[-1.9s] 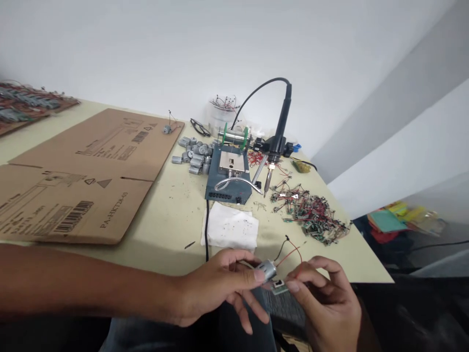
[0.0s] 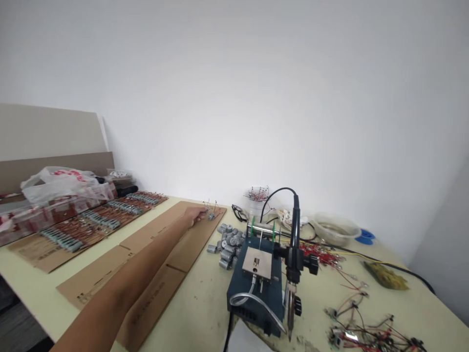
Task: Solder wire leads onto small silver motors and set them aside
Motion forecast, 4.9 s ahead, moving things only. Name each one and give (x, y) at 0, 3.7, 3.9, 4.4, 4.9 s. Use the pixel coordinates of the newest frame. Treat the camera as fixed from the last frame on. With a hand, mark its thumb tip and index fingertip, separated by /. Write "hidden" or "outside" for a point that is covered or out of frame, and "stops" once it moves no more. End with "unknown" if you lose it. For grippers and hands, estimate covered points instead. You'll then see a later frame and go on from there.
red wire lead: hidden (350, 274) (358, 262) (339, 281) (307, 345)

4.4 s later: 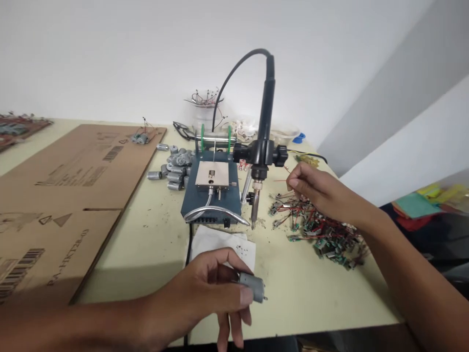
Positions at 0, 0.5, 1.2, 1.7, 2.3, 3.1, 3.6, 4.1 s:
small silver motor: (251, 287) (239, 248) (236, 239) (236, 236) (237, 230) stops
red wire lead: (288, 171) (261, 225) (255, 230) (255, 230) (261, 226) stops
left hand: (257, 294)/(248, 287) (244, 246)/(241, 251) (243, 236)/(239, 242) (243, 236)/(237, 242) (241, 230)/(236, 234) stops
right hand: (291, 181)/(294, 188) (265, 219)/(266, 226) (258, 227)/(261, 231) (258, 228)/(262, 232) (261, 222)/(265, 226) stops

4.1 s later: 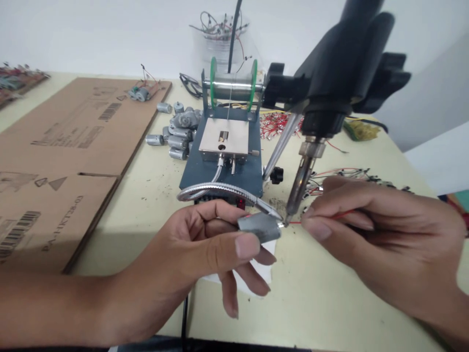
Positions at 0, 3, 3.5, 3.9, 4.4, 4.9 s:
small silver motor: (259, 228) hidden hidden hidden (260, 263) (253, 238)
red wire lead: (296, 222) hidden hidden hidden (314, 298) (283, 239)
small green circuit board with wires: hidden hidden (344, 183) (427, 148) (448, 318) (328, 306)
right hand: (302, 216)/(311, 226) (392, 156)/(382, 162) (352, 156)/(347, 161) (433, 106)/(426, 117) (464, 165)/(436, 187) (301, 256)/(295, 256)

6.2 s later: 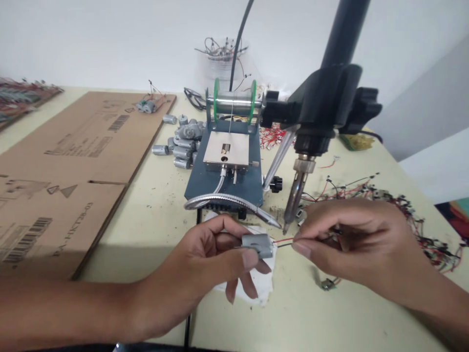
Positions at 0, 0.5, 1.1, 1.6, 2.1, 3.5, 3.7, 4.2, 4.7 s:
small silver motor: (257, 245) (257, 240) (259, 233) stops
red wire lead: (284, 240) (286, 234) (294, 226) stops
left hand: (264, 248)/(249, 249) (263, 243)/(251, 243) (267, 237)/(250, 240) (262, 238)/(252, 240) (265, 239)/(252, 241) (264, 239)/(253, 241) (264, 239)/(253, 240) (262, 237)/(254, 244) (265, 240)/(253, 246)
right hand: (289, 255)/(298, 249) (295, 242)/(309, 246) (300, 232)/(316, 239) (295, 235)/(309, 238) (295, 235)/(310, 238) (293, 241)/(313, 243) (293, 239)/(312, 243) stops

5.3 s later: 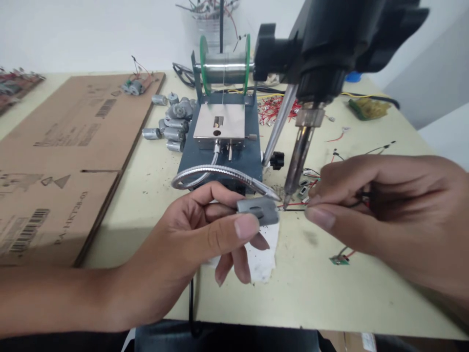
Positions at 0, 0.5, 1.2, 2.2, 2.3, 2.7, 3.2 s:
small silver motor: (258, 211) (258, 211) (259, 210) (258, 212) (258, 212) (258, 221) (261, 249)
red wire lead: (296, 204) (298, 205) (297, 203) (293, 207) (293, 207) (293, 211) (295, 235)
small green circuit board with wires: (340, 259) (340, 261) (341, 260) (336, 259) (335, 259) (342, 262) (350, 217)
left hand: (265, 212)/(247, 221) (264, 215)/(249, 225) (264, 211)/(249, 224) (268, 213)/(246, 223) (269, 216)/(247, 223) (268, 230)/(241, 224) (283, 267)/(241, 246)
right hand: (297, 212)/(321, 215) (298, 212)/(326, 215) (296, 204)/(320, 212) (294, 213)/(320, 215) (292, 214)/(319, 213) (293, 223)/(317, 223) (299, 250)/(322, 251)

